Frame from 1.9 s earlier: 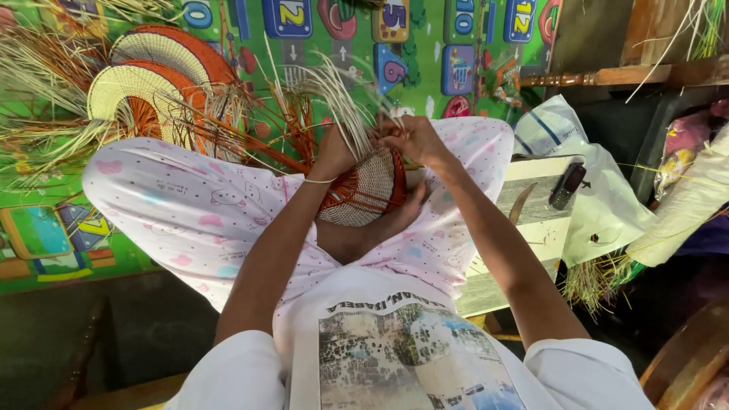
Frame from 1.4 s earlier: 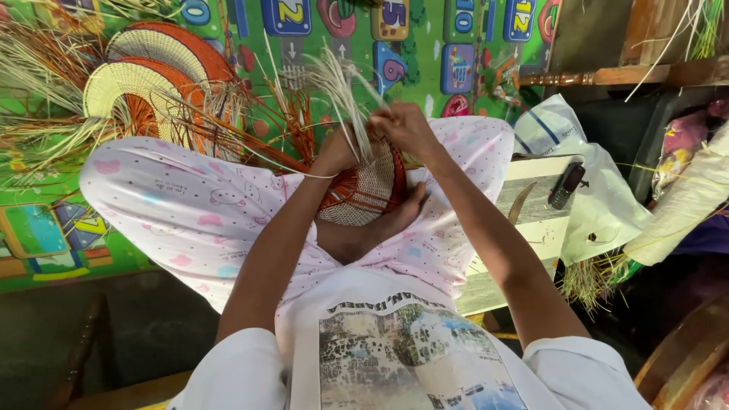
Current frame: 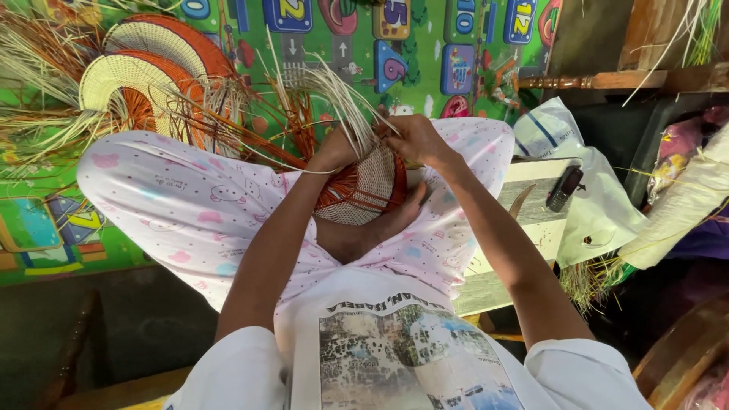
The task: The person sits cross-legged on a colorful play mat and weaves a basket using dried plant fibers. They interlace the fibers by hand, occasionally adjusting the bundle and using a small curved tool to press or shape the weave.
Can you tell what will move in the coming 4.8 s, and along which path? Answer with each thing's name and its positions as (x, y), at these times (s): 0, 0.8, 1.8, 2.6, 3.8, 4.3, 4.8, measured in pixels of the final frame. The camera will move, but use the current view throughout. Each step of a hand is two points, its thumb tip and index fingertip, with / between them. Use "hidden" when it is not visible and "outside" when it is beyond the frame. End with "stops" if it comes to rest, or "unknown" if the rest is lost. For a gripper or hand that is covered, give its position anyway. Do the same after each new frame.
bundle of pale plant fibers: (347, 109) (350, 110) (348, 107) (350, 106) (352, 92) (356, 106) (361, 138)
left hand: (381, 133)/(371, 126) (384, 127)/(361, 147) (381, 126)/(361, 144) (382, 128)/(370, 128) (371, 99)/(352, 112) (287, 31)/(278, 47) outside
right hand: (385, 141)/(383, 136) (384, 133)/(380, 128) (377, 121)/(377, 121) (376, 117)/(394, 129) (367, 136)/(382, 88) (410, 175)/(410, 175) (494, 306)/(476, 305)

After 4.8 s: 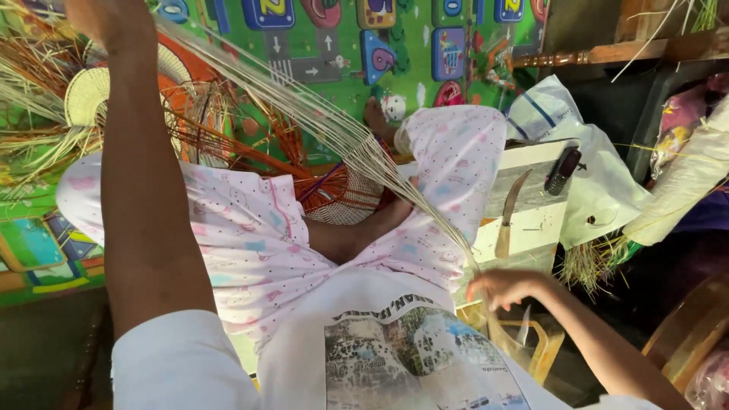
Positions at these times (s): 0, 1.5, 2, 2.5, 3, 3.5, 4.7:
bundle of pale plant fibers: (339, 137) (376, 163) stops
left hand: (135, 7)/(151, 4) (365, 135)/(368, 131) (361, 125)/(351, 127) (376, 114)/(351, 129) (366, 116)/(363, 119) (361, 126)/(353, 115) (320, 186)/(319, 192)
right hand: (489, 296)/(471, 295) (362, 113)/(361, 118) (375, 110)/(375, 125) (404, 43)/(397, 45) (394, 84)/(389, 81) (373, 91)/(370, 97) (361, 128)/(361, 125)

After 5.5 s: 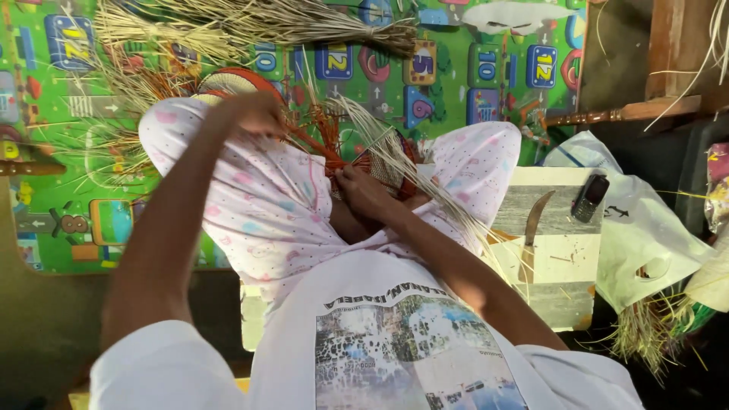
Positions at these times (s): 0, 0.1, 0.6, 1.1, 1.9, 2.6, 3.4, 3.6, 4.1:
orange and cream partly woven piece: (378, 171) (382, 171) (377, 169) (359, 171) (357, 166) (362, 168) (362, 169) (364, 171) (360, 164)
bundle of pale plant fibers: (391, 154) (391, 154) (391, 154) (381, 149) (350, 103) (346, 107) (348, 110) (353, 108) (352, 106)
single pale fiber strip: (311, 143) (265, 123) (218, 310) (220, 301) stops
left hand: (282, 135)/(275, 139) (232, 103)/(225, 106) (254, 289)/(247, 289) (357, 143)/(355, 138) (355, 138)/(359, 141) (370, 138)/(364, 135) (362, 135)/(360, 136) (363, 142)/(362, 139) (364, 138)/(357, 131)
right hand: (339, 187)/(337, 177) (342, 185)/(340, 182) (342, 186)/(333, 176) (367, 136)/(372, 132) (360, 133)/(375, 135) (372, 136)/(375, 130) (372, 139)/(378, 135) (373, 131)/(375, 125) (365, 140)/(374, 131)

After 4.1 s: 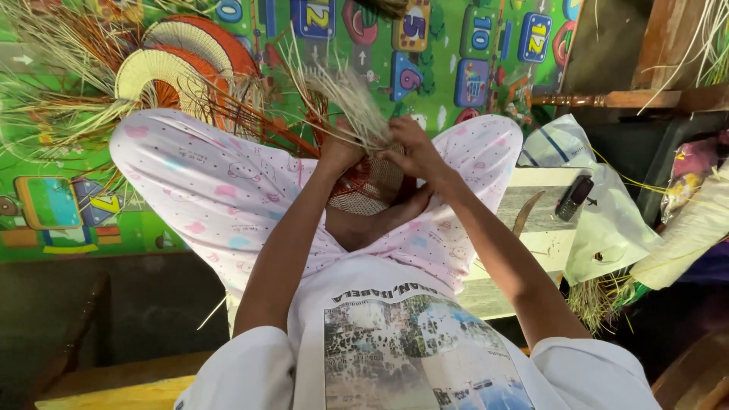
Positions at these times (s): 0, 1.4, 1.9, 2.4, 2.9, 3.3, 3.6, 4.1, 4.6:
left hand: (372, 152)/(363, 140) (378, 142)/(370, 143) (386, 137)/(374, 139) (392, 137)/(385, 133) (386, 142)/(378, 136) (384, 144)/(377, 136) (382, 149)/(376, 138) (377, 141)/(366, 135) (393, 133)/(381, 135)
right hand: (375, 156)/(386, 147) (378, 122)/(387, 119) (375, 122)/(383, 119) (378, 120)/(385, 117) (376, 122)/(384, 112) (390, 144)/(399, 139) (381, 118)/(385, 114) (385, 116)/(386, 114) (391, 125)/(392, 125)

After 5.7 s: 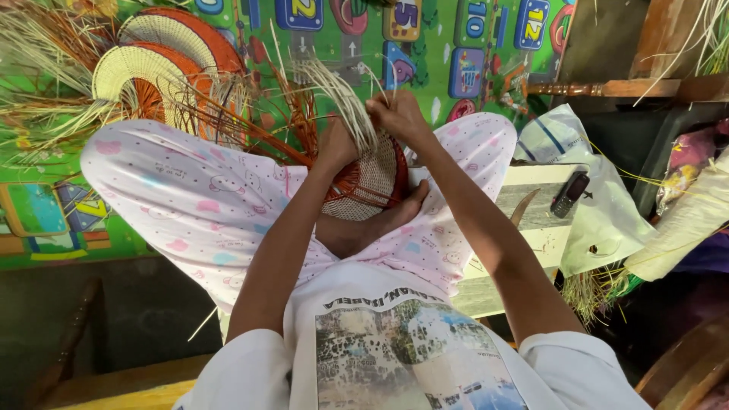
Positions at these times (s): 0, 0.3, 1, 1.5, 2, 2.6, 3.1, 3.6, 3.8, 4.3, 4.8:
bundle of pale plant fibers: (349, 107) (349, 106) (348, 105) (350, 105) (353, 105) (341, 101) (342, 102) (354, 132) (370, 136) (381, 161) (385, 156)
left hand: (376, 128)/(362, 135) (375, 133)/(366, 137) (376, 130)/(365, 122) (374, 124)/(362, 137) (371, 126)/(357, 136) (297, 58)/(293, 76) (252, 29)/(250, 34) unknown
right hand: (369, 111)/(370, 118) (382, 139)/(380, 132) (368, 113)/(378, 117) (372, 114)/(373, 115) (374, 95)/(372, 114) (385, 160)/(374, 148) (416, 174)/(421, 178) (503, 318)/(479, 305) (474, 306)/(458, 302) (376, 124)/(375, 132) (487, 74)/(478, 75)

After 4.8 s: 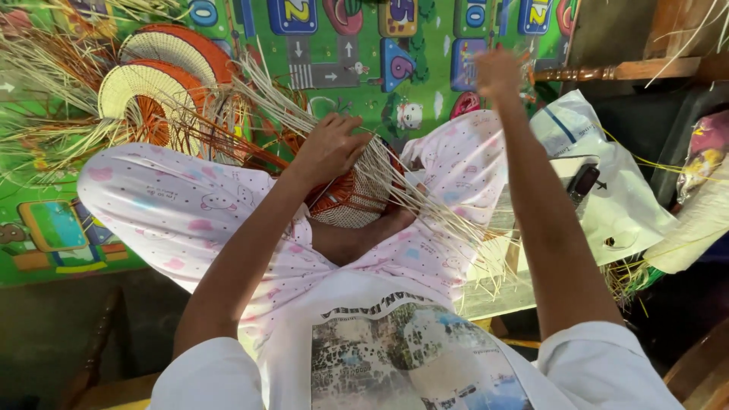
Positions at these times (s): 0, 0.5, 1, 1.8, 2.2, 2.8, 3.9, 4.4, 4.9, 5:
left hand: (364, 146)/(370, 139) (368, 128)/(367, 126) (358, 130)/(352, 128) (373, 123)/(354, 137) (363, 134)/(357, 128) (361, 136)/(354, 126) (305, 152)/(299, 161) (335, 193)/(335, 195) (287, 314)/(277, 319) (302, 313)/(292, 314)
right hand: (479, 73)/(469, 74) (381, 119)/(382, 123) (370, 125)/(371, 133) (379, 83)/(375, 93) (374, 123)/(370, 128) (371, 113)/(368, 119) (340, 158)/(332, 157) (343, 157)/(344, 157) (357, 132)/(356, 125) (366, 142)/(361, 136)

